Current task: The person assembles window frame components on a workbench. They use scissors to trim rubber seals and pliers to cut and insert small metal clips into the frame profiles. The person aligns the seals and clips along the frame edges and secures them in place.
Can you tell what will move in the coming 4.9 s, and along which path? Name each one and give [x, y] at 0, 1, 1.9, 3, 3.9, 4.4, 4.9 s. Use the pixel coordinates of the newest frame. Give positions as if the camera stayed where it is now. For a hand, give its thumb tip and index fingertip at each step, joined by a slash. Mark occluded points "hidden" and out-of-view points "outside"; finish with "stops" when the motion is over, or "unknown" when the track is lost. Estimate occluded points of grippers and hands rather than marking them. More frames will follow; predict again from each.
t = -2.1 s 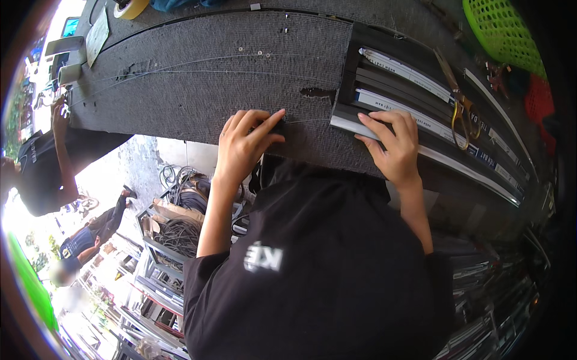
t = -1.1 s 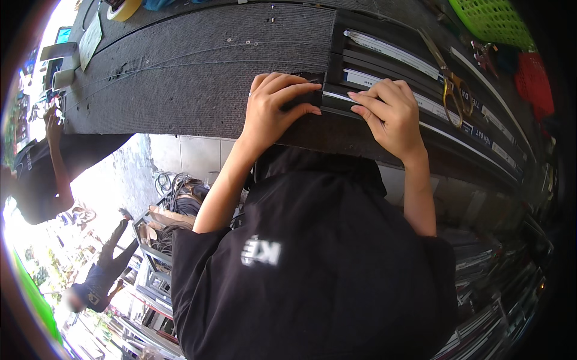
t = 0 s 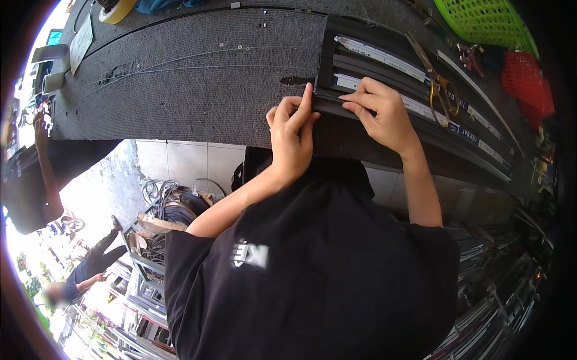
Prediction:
yellow-handled scissors: [435, 80] [435, 80] [433, 80] [304, 50] [414, 89] stops
long dark frame profile with white strip: [424, 137] [423, 147] [410, 136] [433, 121] [399, 140] [393, 148] [380, 157]
left hand: [318, 116]/[313, 86] [315, 113]/[322, 90] [380, 102]/[366, 102] [402, 84]/[385, 100] [369, 139]/[383, 107] [332, 126]/[325, 82] [262, 99]/[255, 88]
right hand: [347, 107]/[348, 101] [338, 119]/[344, 98] [436, 105]/[445, 95] [376, 46]/[376, 32] [435, 104]/[435, 88] [492, 168]/[488, 179] [505, 175]/[506, 170]

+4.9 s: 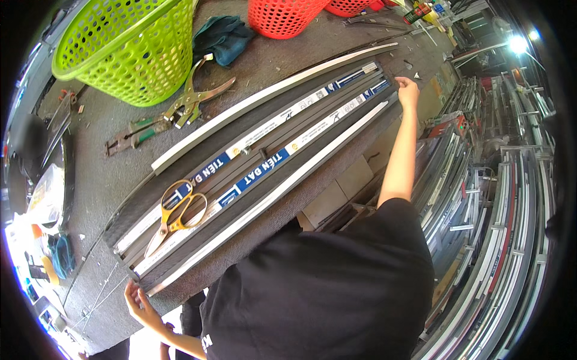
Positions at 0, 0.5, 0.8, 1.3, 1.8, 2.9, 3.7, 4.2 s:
yellow-handled scissors: [169, 224] [169, 224] [169, 224] [169, 224] [157, 237] outside hidden hidden
long thin grey cord: hidden hidden hidden [147, 293] [133, 279] outside hidden hidden
left hand: [140, 290]/[134, 285] [146, 303]/[145, 303] [151, 299]/[153, 302] [141, 303]/[139, 306] [133, 276]/[127, 274] unknown
right hand: [398, 83]/[395, 78] [393, 83]/[391, 77] [408, 76]/[413, 77] [406, 56]/[413, 57] [199, 198]/[189, 192] [116, 341]/[114, 337] [71, 328]/[71, 325] [95, 359]/outside

